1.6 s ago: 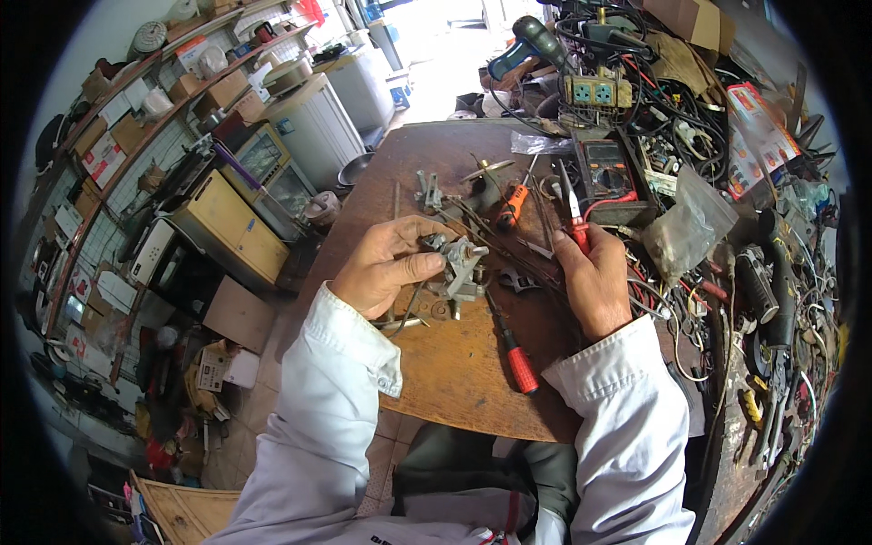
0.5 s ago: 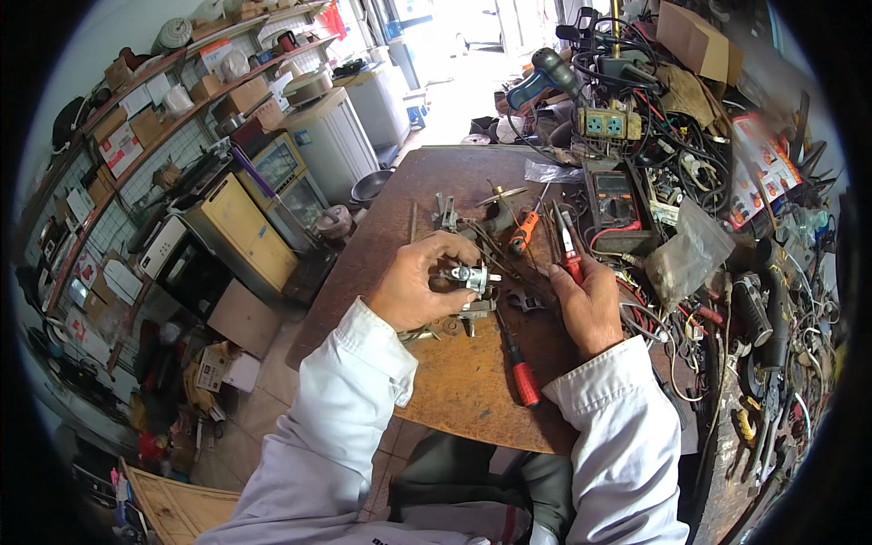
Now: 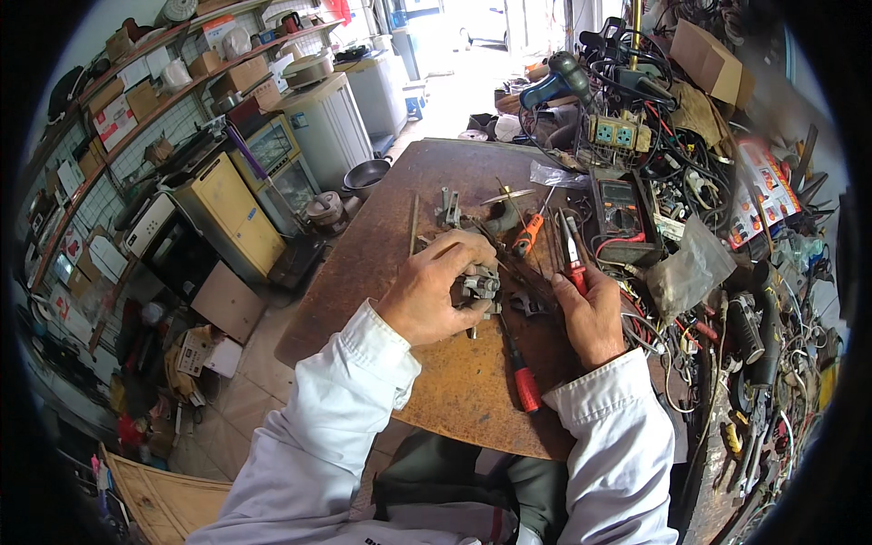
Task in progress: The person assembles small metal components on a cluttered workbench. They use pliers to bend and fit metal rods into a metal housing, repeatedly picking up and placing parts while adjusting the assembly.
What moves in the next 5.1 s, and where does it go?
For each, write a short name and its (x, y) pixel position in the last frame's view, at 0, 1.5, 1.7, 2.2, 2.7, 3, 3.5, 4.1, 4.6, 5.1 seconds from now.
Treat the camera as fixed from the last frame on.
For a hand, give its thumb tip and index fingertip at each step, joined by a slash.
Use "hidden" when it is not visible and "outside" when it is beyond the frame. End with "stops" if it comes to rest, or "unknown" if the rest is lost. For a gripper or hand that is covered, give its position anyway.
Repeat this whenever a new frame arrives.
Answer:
silver metal valve body: (478, 286) (428, 251) (430, 256) (438, 247) (429, 263) (378, 251) stops
metal tube with valve housing: hidden (445, 270) (445, 270) (445, 270) (445, 270) (445, 270) (453, 270) (453, 245) (426, 237) (420, 237)
left hand: (483, 302)/(493, 261) (432, 263)/(421, 223) (438, 281)/(427, 230) (438, 239)/(426, 234) (425, 252)/(419, 237) (445, 291)/(460, 265) (449, 289)/(460, 269) (445, 247)/(450, 228) (416, 219)/(431, 205) (415, 221)/(433, 202)

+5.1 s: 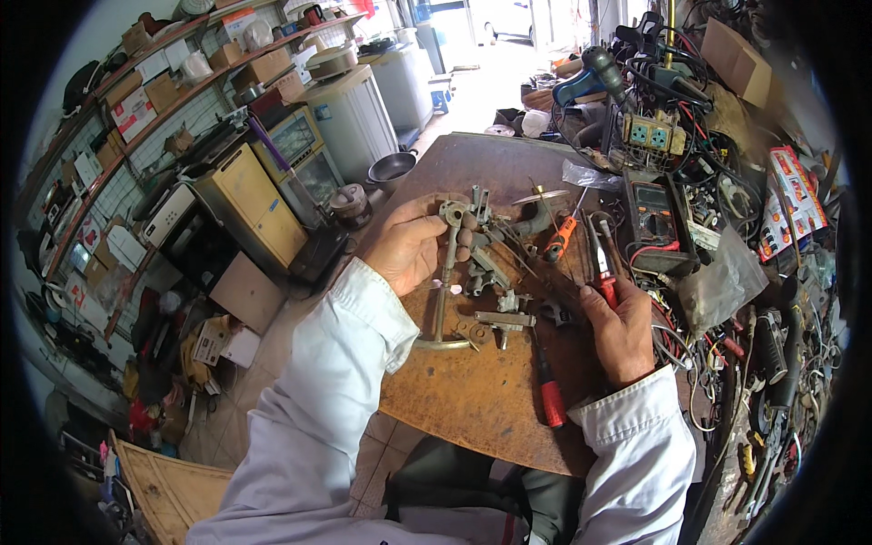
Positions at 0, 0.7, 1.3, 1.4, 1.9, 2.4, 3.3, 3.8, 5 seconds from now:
red-handled needle-nose pliers: (605, 278) (597, 282) (633, 273) (645, 271) (618, 282) (585, 289) (577, 309) (566, 317) hidden
metal tube with valve housing: (451, 243) (443, 235) (611, 261) (592, 272) (549, 244) (528, 251) (538, 255) (524, 272) (531, 290)
left hand: (443, 221)/(462, 201) (438, 223)/(470, 185) (519, 243)/(546, 224) (518, 269)/(544, 247) (534, 257)/(549, 268) (527, 260)/(540, 262) (506, 244)/(502, 289) (497, 229)/(531, 285) (515, 250)/(532, 282)
right hand: (588, 290)/(595, 303) (563, 298)/(569, 299) (590, 280)/(594, 270) (600, 276)/(606, 267) (592, 287)/(603, 285) (584, 303)/(597, 281) (586, 316)/(601, 303) (564, 322)/(579, 281) (532, 333)/(547, 272)

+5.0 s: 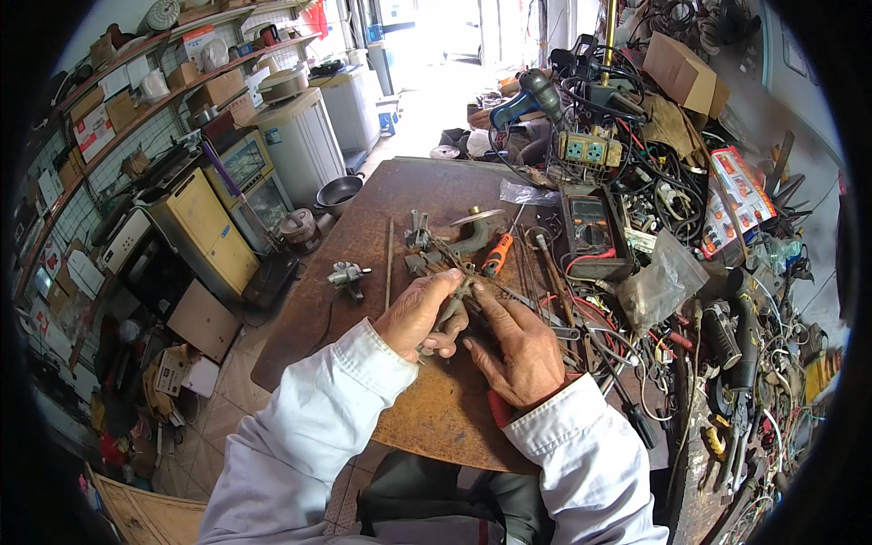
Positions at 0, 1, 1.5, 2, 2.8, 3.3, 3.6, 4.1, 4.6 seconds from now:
metal tube with valve housing: (454, 302) (452, 305) (474, 300) (469, 310) (435, 285) (429, 279) (418, 275) (424, 283) (474, 319)
left hand: (452, 268)/(470, 297) (453, 270)/(489, 281) (474, 299)/(483, 289) (469, 307)/(465, 287) (427, 261)/(451, 278) (423, 253)/(445, 267) (404, 255)/(431, 272) (412, 258)/(441, 280) (474, 302)/(484, 325)
right hand: (475, 344)/(483, 286) (473, 350)/(482, 292) (468, 350)/(476, 291) (479, 345)/(477, 299) (477, 342)/(477, 305) (477, 342)/(477, 304) (480, 342)/(478, 305) (487, 333)/(484, 312) (504, 322)/(505, 299)

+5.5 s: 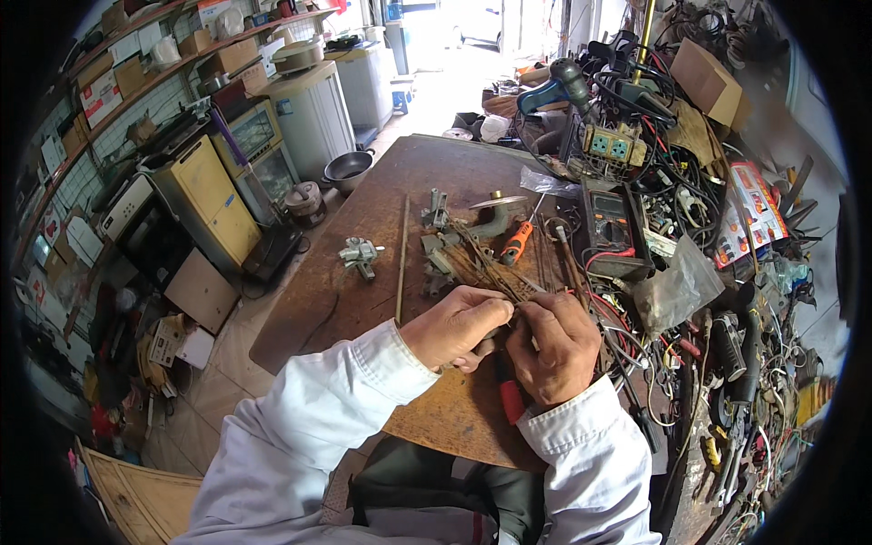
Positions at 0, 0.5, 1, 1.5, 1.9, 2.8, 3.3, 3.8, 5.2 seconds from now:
metal tube with valve housing: (499, 327) (505, 326) (464, 278) (452, 268) (450, 260) (419, 240) (426, 254) (452, 263) (471, 295)
long flathead screwdriver: hidden hidden hidden hidden hidden hidden hidden (659, 397) (551, 327)
left hand: (507, 306)/(510, 330) (512, 306)/(514, 331) (463, 251)/(486, 276) (449, 239)/(474, 262) (444, 230)/(473, 254) (409, 204)/(445, 225) (421, 220)/(453, 238) (446, 233)/(480, 255) (471, 262)/(499, 289)
right hand: (522, 327)/(527, 303) (533, 320)/(536, 300) (612, 274)/(607, 265) (663, 307)/(657, 302) (620, 387)/(636, 382) (521, 413)/(538, 397) (600, 412)/(617, 405) (654, 411)/(667, 409) (573, 347)/(580, 341)

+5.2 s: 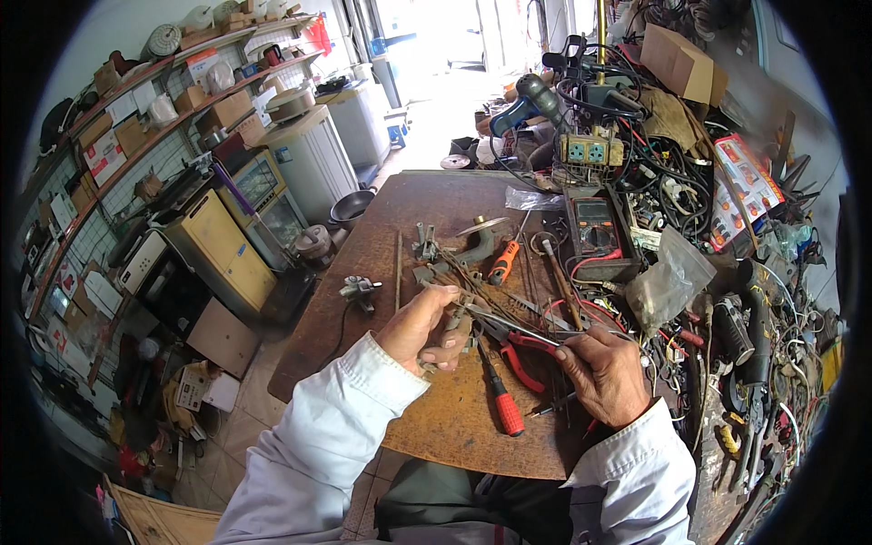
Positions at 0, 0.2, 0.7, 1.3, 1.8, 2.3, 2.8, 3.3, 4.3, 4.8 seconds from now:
metal tube with valve housing: (455, 317) (455, 318) (453, 315) (452, 315) (452, 314) (442, 312) (458, 317) (478, 300) (520, 348) (499, 368)
long flathead screwdriver: (538, 338) (538, 338) (535, 338) (535, 338) (535, 339) (535, 339) (539, 326) (552, 313) (558, 325) (548, 324)
left hand: (451, 287)/(482, 309) (450, 287)/(478, 313) (449, 283)/(469, 311) (452, 280)/(458, 314) (439, 269)/(481, 309) (423, 262)/(466, 311) (436, 269)/(488, 312) (489, 319)/(483, 272) (514, 349)/(514, 341) (506, 328)/(511, 378)
right hand: (561, 354)/(569, 348) (561, 353)/(567, 348) (558, 358)/(567, 349) (557, 359)/(567, 351) (555, 362)/(565, 352) (554, 360)/(565, 361) (554, 355)/(567, 363) (559, 346)/(573, 360) (529, 365)/(529, 356) (526, 363)/(527, 362)

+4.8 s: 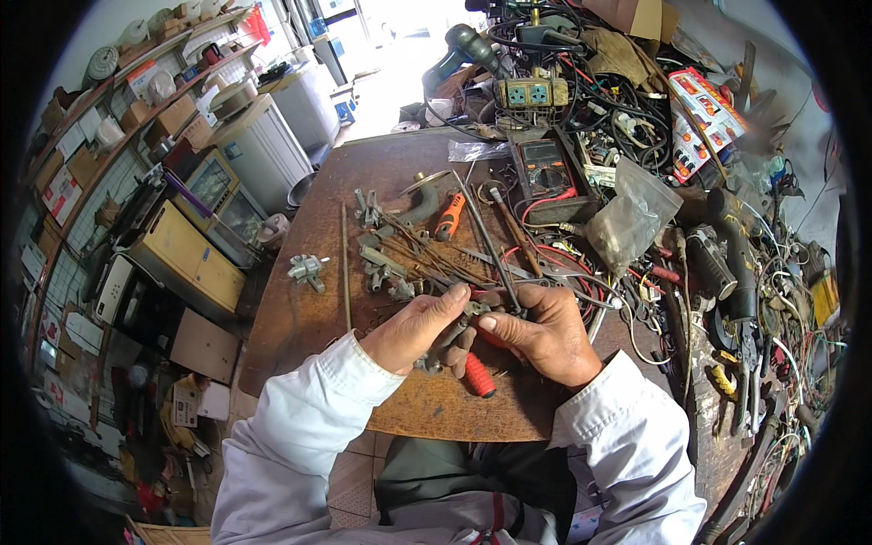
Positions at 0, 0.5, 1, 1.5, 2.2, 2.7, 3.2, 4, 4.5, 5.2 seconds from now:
metal tube with valve housing: (456, 327) (457, 323) (458, 321) (458, 306) (448, 305) (411, 274) (392, 281) stops
long flathead screwdriver: (501, 274) (497, 275) (496, 276) (499, 274) (499, 274) (495, 266) (493, 289) (490, 312) (494, 293) (491, 297)
left hand: (455, 283)/(473, 337) (459, 281)/(469, 334) (457, 290)/(463, 336) (456, 280)/(467, 317) (446, 269)/(468, 309) (404, 246)/(433, 281) (393, 246)/(416, 284) (395, 253)/(408, 294) stops
right hand: (484, 319)/(486, 318) (484, 317)/(480, 318) (482, 316)/(484, 321) (485, 309)/(480, 310) (489, 309)/(481, 298) (520, 302)/(511, 287) (523, 307)/(538, 317) (515, 319)/(537, 330) (518, 307)/(540, 323) (515, 314)/(534, 327)

